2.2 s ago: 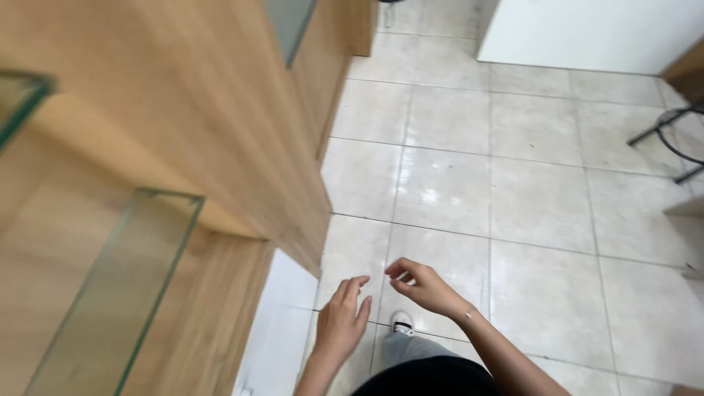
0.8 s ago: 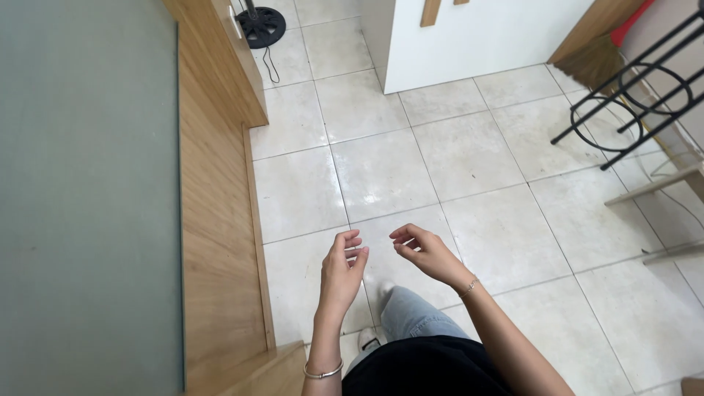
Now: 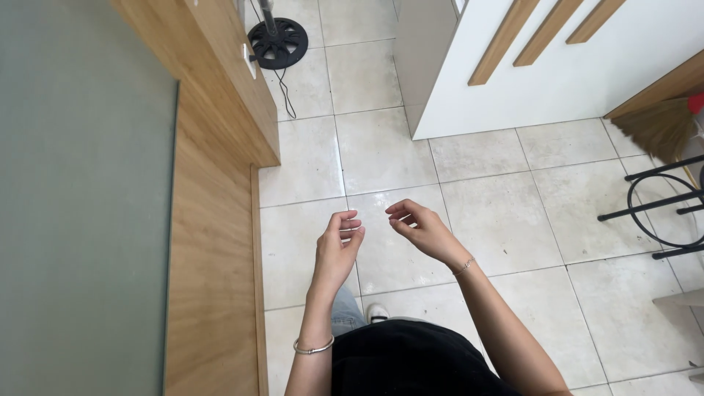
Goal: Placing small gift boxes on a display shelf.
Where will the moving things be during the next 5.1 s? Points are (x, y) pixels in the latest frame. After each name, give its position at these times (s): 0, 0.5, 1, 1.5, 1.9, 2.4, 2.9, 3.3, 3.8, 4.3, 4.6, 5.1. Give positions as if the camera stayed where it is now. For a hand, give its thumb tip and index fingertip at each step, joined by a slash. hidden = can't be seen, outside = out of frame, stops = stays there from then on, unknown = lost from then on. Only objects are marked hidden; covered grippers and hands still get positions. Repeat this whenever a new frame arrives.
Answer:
left hand: (361, 228)/(355, 214) (317, 68)/(316, 60) outside outside outside outside outside outside outside outside outside outside
right hand: (392, 223)/(388, 215) (341, 74)/(342, 73) outside outside outside outside outside outside outside outside outside outside

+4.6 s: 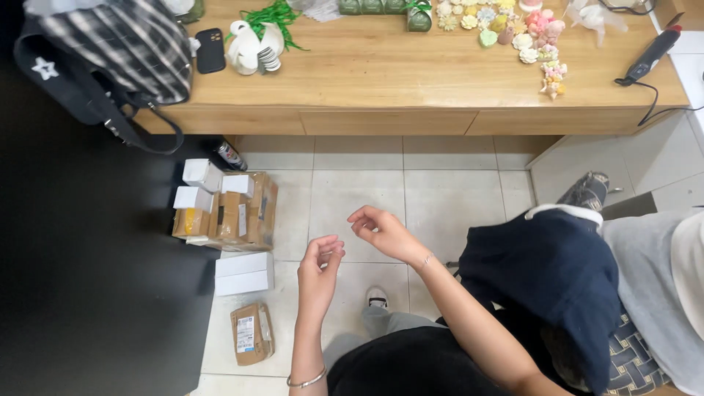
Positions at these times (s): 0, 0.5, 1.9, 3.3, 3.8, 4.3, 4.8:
green and white gift box with ribbon: (419, 19) (419, 19) (418, 12) (382, 2) (323, 59) (261, 182) (184, 329)
left hand: (339, 248)/(336, 237) (365, 147)/(365, 141) (394, 23)/(393, 24) outside/(361, 4) (316, 65)/(296, 72) (271, 196)/(245, 211) (199, 345)/(195, 361)
right hand: (358, 227)/(352, 221) (394, 149)/(390, 147) (425, 2)/outside outside (338, 37)/(312, 30) (267, 154)/(236, 164) (185, 309)/(146, 329)

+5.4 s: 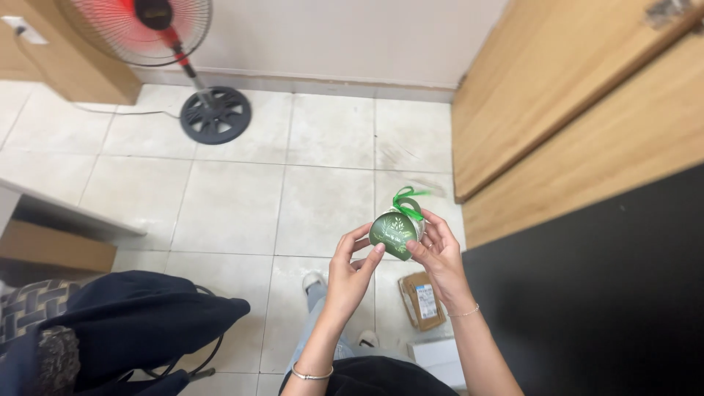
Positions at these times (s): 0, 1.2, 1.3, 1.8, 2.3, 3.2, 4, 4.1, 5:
green and white gift box with ribbon: (396, 232) (129, 39) (103, 23) outside outside outside outside outside outside
left hand: (383, 248)/(372, 225) (114, 52)/(116, 57) (89, 36)/(88, 44) outside outside outside outside outside outside
right hand: (409, 241)/(419, 209) (132, 19)/(133, 23) (105, 2)/(108, 8) outside outside outside outside outside outside

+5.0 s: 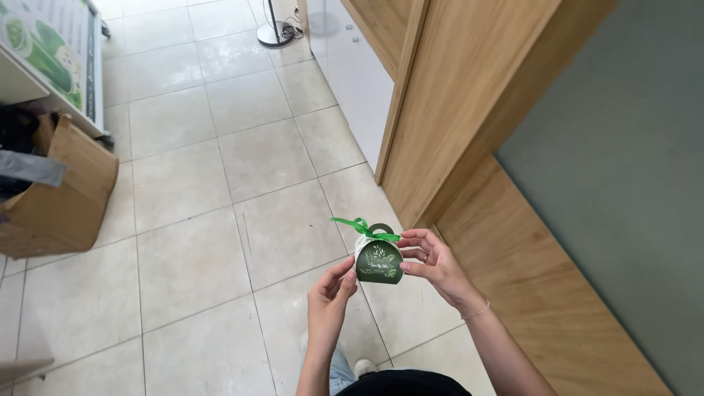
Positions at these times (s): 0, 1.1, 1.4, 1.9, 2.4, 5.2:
green and white gift box with ribbon: (378, 259) (318, 13) outside outside outside hidden
left hand: (352, 273)/(352, 259) (297, 19)/(299, 24) outside outside outside (273, 24)/(269, 43)
right hand: (403, 267)/(402, 236) (327, 13)/(337, 7) outside outside outside (301, 161)/(305, 161)

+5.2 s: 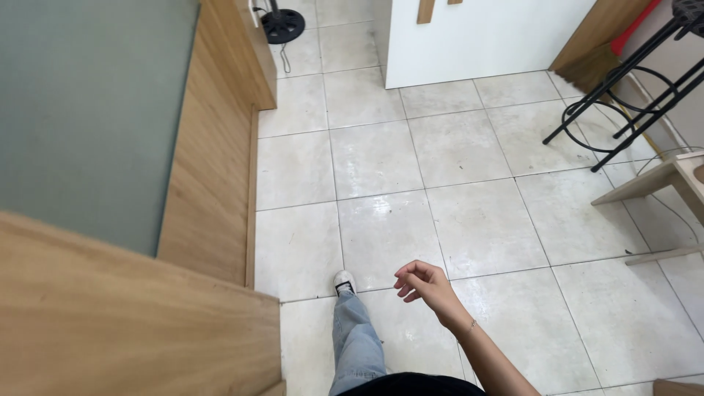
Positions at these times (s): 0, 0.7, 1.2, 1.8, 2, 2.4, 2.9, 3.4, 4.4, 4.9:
left hand: outside/(448, 389) (306, 110)/(305, 113) (311, 18)/(314, 22) outside outside outside outside outside outside outside
right hand: (403, 272)/(398, 277) (359, 107)/(354, 110) (349, 17)/(345, 21) outside outside outside outside outside outside outside

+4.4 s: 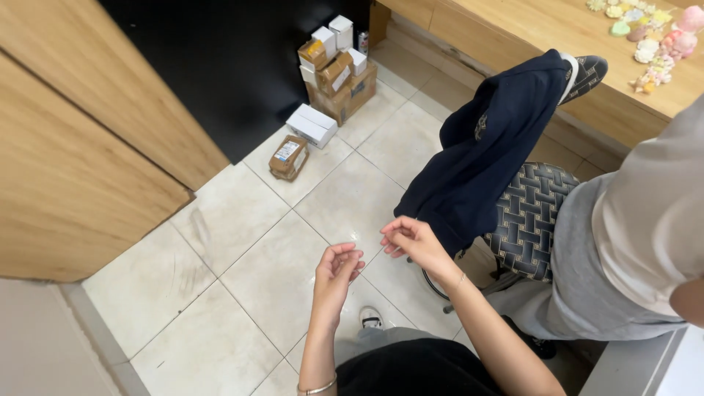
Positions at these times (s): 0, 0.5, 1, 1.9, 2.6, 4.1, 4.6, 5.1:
left hand: (355, 257)/(355, 251) (351, 135)/(354, 135) (366, 59)/(369, 64) outside outside outside outside outside
right hand: (391, 233)/(384, 233) (391, 133)/(385, 133) (396, 71)/(392, 70) (503, 4)/(499, 4) outside outside outside outside

